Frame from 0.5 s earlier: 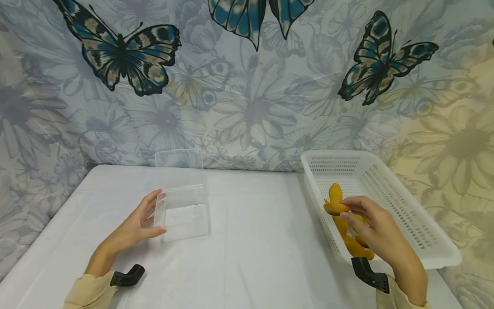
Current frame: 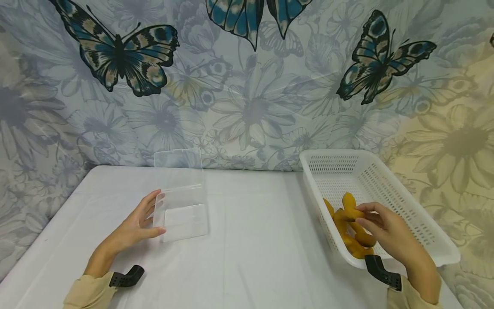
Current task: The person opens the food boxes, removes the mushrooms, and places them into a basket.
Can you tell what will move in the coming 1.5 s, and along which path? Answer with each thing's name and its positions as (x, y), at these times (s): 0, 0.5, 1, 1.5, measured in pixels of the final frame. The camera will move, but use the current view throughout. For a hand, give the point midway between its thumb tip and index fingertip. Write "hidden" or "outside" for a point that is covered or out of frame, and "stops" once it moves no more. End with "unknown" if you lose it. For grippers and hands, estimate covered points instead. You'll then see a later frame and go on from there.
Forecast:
yellow-brown mushroom: (354, 215) (361, 235) stops
left hand: (168, 208) (169, 209) (175, 211) (165, 198)
right hand: (364, 215) (374, 235) (373, 226) (356, 200)

